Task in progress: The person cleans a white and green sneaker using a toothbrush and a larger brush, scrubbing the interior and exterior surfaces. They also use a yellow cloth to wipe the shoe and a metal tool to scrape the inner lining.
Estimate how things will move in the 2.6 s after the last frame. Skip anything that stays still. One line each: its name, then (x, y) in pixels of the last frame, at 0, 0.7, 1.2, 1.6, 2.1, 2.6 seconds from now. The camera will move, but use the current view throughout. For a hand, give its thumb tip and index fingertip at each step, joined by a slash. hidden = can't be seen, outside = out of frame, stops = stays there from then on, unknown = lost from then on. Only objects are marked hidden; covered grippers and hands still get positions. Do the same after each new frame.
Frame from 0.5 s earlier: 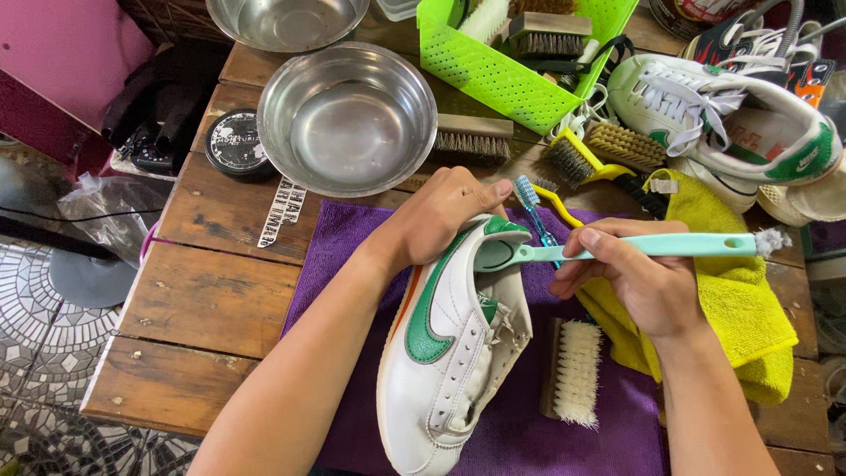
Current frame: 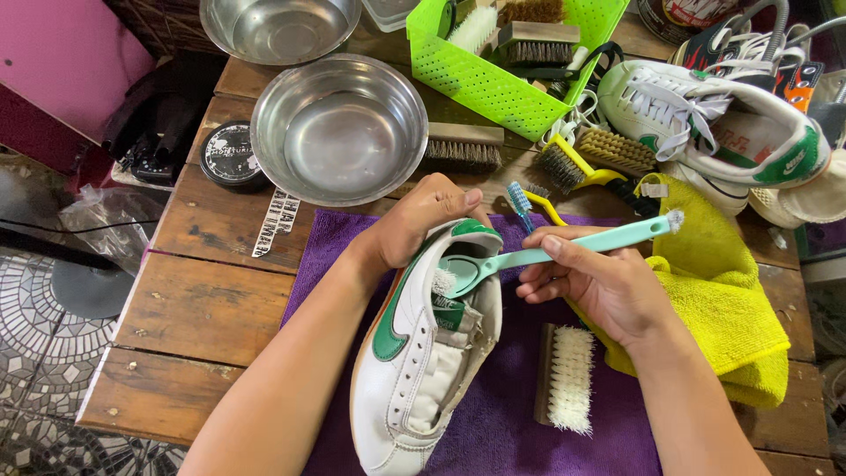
white and green unlaced sneaker: (423, 344) (428, 346) (441, 341) (439, 342) (416, 345) (414, 343)
mint green long-handled brush: (555, 250) (581, 245) (660, 264) (680, 243) (588, 285) (612, 257)
left hand: (487, 194)/(502, 244) (479, 189)/(485, 253) (499, 190)/(451, 242) (491, 189)/(488, 251) (459, 184)/(487, 262) (451, 173)/(485, 264)
right hand: (551, 248)/(530, 249) (575, 239)/(552, 244) (602, 251)/(583, 259) (646, 236)/(629, 242) (605, 271)/(562, 271) (603, 259)/(567, 263)

